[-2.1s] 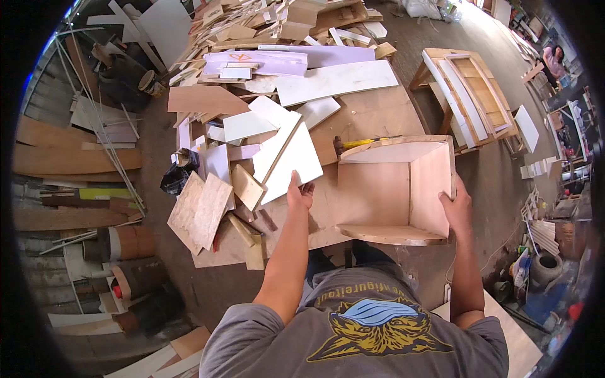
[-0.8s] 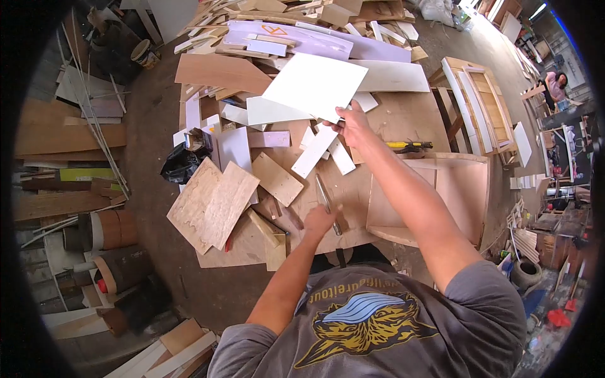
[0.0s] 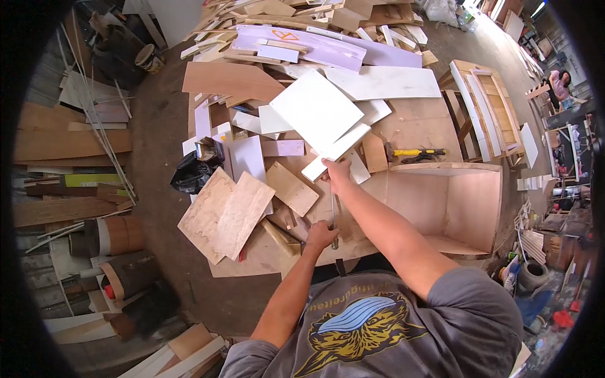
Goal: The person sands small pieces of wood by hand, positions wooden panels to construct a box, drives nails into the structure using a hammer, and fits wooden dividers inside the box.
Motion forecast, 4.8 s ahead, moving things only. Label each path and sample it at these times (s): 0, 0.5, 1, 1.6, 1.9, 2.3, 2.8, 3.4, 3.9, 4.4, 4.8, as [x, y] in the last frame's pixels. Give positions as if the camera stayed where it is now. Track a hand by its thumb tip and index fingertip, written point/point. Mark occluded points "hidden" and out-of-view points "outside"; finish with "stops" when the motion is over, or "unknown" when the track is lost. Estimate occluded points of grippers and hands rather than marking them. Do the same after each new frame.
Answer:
open plywood box with curved sides: [440, 208] [440, 208] [440, 208] [440, 208] [440, 208] [440, 208] [440, 208] [440, 208] [441, 205] [438, 201] [420, 213]
long white strip with holes: [336, 152] [317, 114] [297, 89] stops
long metal file: [334, 217] [323, 208] [318, 204] [297, 200] [293, 200] [296, 195] [292, 184] [287, 184] [290, 194] stops
tan plywood rectangle: [292, 189] [292, 189] [292, 189] [287, 186] [290, 169] [291, 164] stops
short white strip: [358, 167] [358, 167] [344, 152] [334, 160] [334, 160] [334, 160] [334, 160] [330, 155] stops
pointed brown wood offcut: [374, 152] [374, 152] [374, 152] [374, 152] [374, 152] [374, 149] [361, 128] [361, 123] stops
left hand: [338, 231]/[327, 230] [327, 223]/[318, 223] [323, 221]/[316, 221] [305, 218]/[299, 220] [303, 218]/[297, 220] [303, 211]/[296, 211] [301, 202]/[292, 204] [296, 203]/[285, 201] [410, 180]/[400, 160] [448, 178]/[442, 169] [400, 234]/[392, 233]
right hand: [324, 161]/[337, 162] [305, 129]/[317, 123] [335, 171]/[350, 145] [305, 197]/[310, 177] [307, 191]/[303, 174] [354, 167]/[370, 153] [353, 136]/[373, 132] [322, 169]/[337, 154] [481, 194]/[501, 177] [491, 219]/[492, 221] [483, 217]/[487, 211]

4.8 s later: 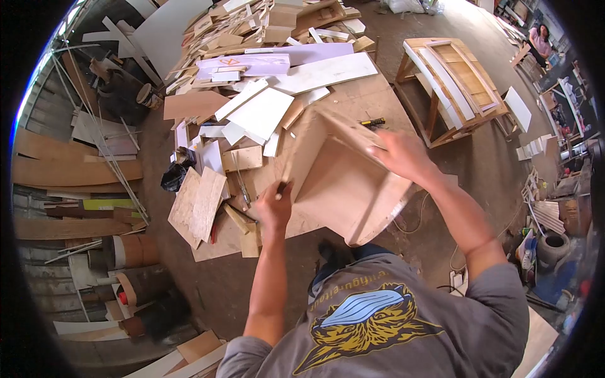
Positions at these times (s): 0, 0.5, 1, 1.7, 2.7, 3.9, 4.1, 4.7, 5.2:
open plywood box with curved sides: [346, 176] [279, 193] [271, 192] [268, 207] [268, 205] [269, 203] [275, 195] [297, 171] [301, 169]
yellow-handled hammer: [371, 122] [371, 122] [371, 122] [342, 117] [335, 97] stops
black pliers: [353, 132] [353, 132] [353, 132] [353, 132] [357, 117] [344, 110] stops
left hand: [290, 183]/[283, 183] [245, 219]/[241, 227] [243, 198]/[237, 206] [241, 202]/[234, 210] [242, 199]/[234, 210] [241, 206]/[237, 216] [249, 205]/[248, 215] [279, 179]/[278, 190] [286, 187]/[278, 186]
right hand: [371, 148]/[384, 144] [268, 157]/[278, 146] [323, 114]/[321, 111] [338, 121]/[337, 118] [365, 139]/[357, 128] [376, 146]/[369, 128] [379, 146]/[372, 129] [389, 144]/[383, 128] [355, 123]/[353, 110]

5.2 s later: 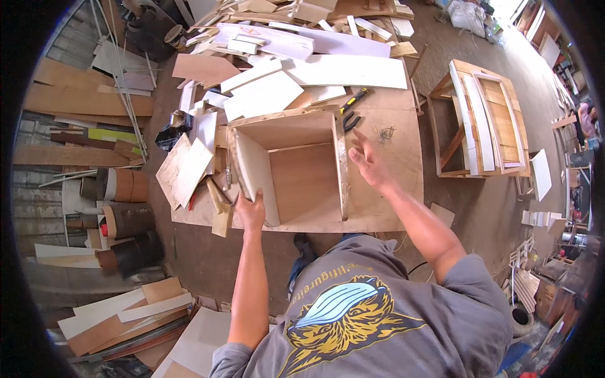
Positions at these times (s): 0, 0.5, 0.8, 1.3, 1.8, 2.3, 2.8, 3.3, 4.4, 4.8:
open plywood box with curved sides: [288, 168] [290, 176] [286, 180] [289, 180] stops
folded dark sandpaper: hidden hidden hidden hidden hidden [218, 209] [228, 197] [234, 189] [188, 222] [223, 220]
left hand: [259, 191]/[251, 187] [251, 207]/[242, 192] [243, 158]/[219, 135] [233, 159]/[224, 131] [242, 178]/[228, 158] [248, 216]/[236, 188] [240, 202]/[235, 189] [240, 196]/[238, 183] [194, 224]/[195, 216] [208, 226]/[210, 220]
right hand: [346, 154]/[355, 132] [332, 181]/[346, 154] [321, 167]/[345, 142] [329, 162]/[342, 139] [327, 162]/[346, 140] [326, 162]/[344, 142] [322, 163]/[341, 149] [321, 160]/[335, 161] [200, 227]/[205, 221] [222, 223]/[234, 221]

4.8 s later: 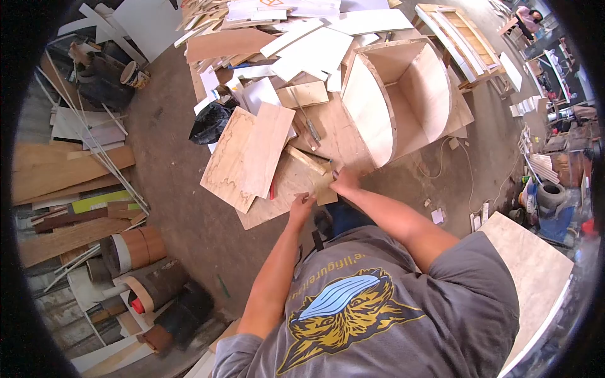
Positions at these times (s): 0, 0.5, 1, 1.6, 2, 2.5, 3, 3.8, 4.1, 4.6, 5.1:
folded dark sandpaper: [336, 176] [346, 194] [378, 241] [457, 280] [463, 315] [399, 375] outside [432, 369] [440, 368] [434, 377] [450, 364]
small yellowish wood block: [324, 190] [331, 190] [368, 219] [428, 273] [429, 298] [378, 339] [372, 357] [418, 338] [435, 335] [425, 337] [423, 336]
left hand: [315, 196]/[307, 194] [323, 186]/[330, 191] [366, 215]/[378, 225] [433, 268]/[441, 273] [435, 293]/[438, 300] [381, 340]/[386, 343] [374, 359]/[376, 362] [423, 338]/[423, 340] [438, 335]/[439, 337] [430, 337]/[430, 338] [431, 340]/[436, 329]
right hand: [329, 185]/[340, 176] [337, 199]/[347, 197] [375, 236]/[370, 226] [447, 275]/[447, 267] [453, 302]/[457, 294] [393, 356]/[397, 353] [387, 376]/[392, 373] [429, 356]/[431, 351] [438, 356]/[440, 352] [431, 362]/[434, 360] [449, 348]/[455, 339]

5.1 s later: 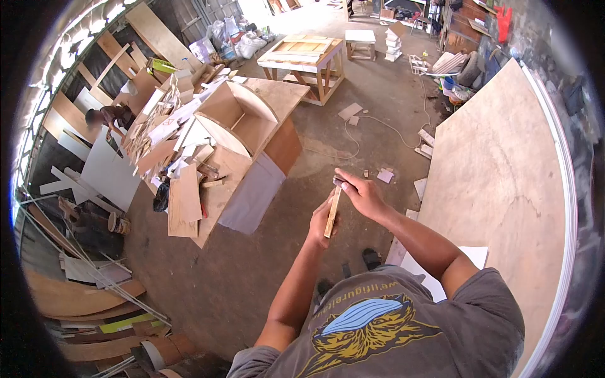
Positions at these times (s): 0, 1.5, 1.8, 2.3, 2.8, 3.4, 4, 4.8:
folded dark sandpaper: [338, 181] [339, 182] [333, 182] [324, 192] [316, 203] [313, 228] [308, 220] [299, 224]
small yellowish wood block: [333, 210] [330, 199] [327, 201] [319, 201] [312, 202] [311, 207] [307, 213] [298, 219]
left hand: [331, 200]/[337, 193] [326, 195]/[327, 183] [326, 197]/[324, 185] [317, 197]/[316, 184] [309, 202]/[309, 191] [307, 205]/[307, 195] [302, 211]/[301, 199] [293, 217]/[293, 205]
right hand: [343, 183]/[339, 171] [340, 184]/[333, 175] [334, 185]/[329, 176] [327, 196]/[321, 188] [320, 213]/[313, 206] [320, 228]/[311, 225] [315, 217]/[306, 211] [305, 221]/[295, 214]

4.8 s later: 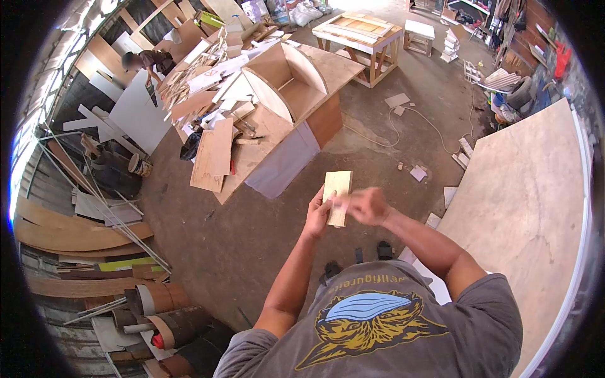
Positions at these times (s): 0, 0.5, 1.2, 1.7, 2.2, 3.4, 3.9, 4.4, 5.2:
folded dark sandpaper: [338, 203] [331, 212] [310, 205] [310, 188] [307, 197] [323, 191] [330, 183] [329, 188] [321, 197]
small yellowish wood block: [337, 198] [332, 200] [311, 204] [308, 207] [305, 202] [328, 205] stops
left hand: [332, 195]/[334, 182] [328, 198]/[330, 185] [306, 203]/[308, 192] [306, 204]/[305, 190] [298, 202]/[305, 193] [309, 201]/[331, 197] [309, 201]/[335, 197] [309, 204]/[333, 199] [306, 196]/[334, 192]
right hand: [345, 202]/[337, 193] [339, 210]/[331, 202] [315, 213]/[307, 205] [313, 196]/[306, 188] [310, 200]/[302, 191] [329, 202]/[319, 188] [332, 200]/[322, 184] [333, 195]/[325, 178] [331, 205]/[319, 192]

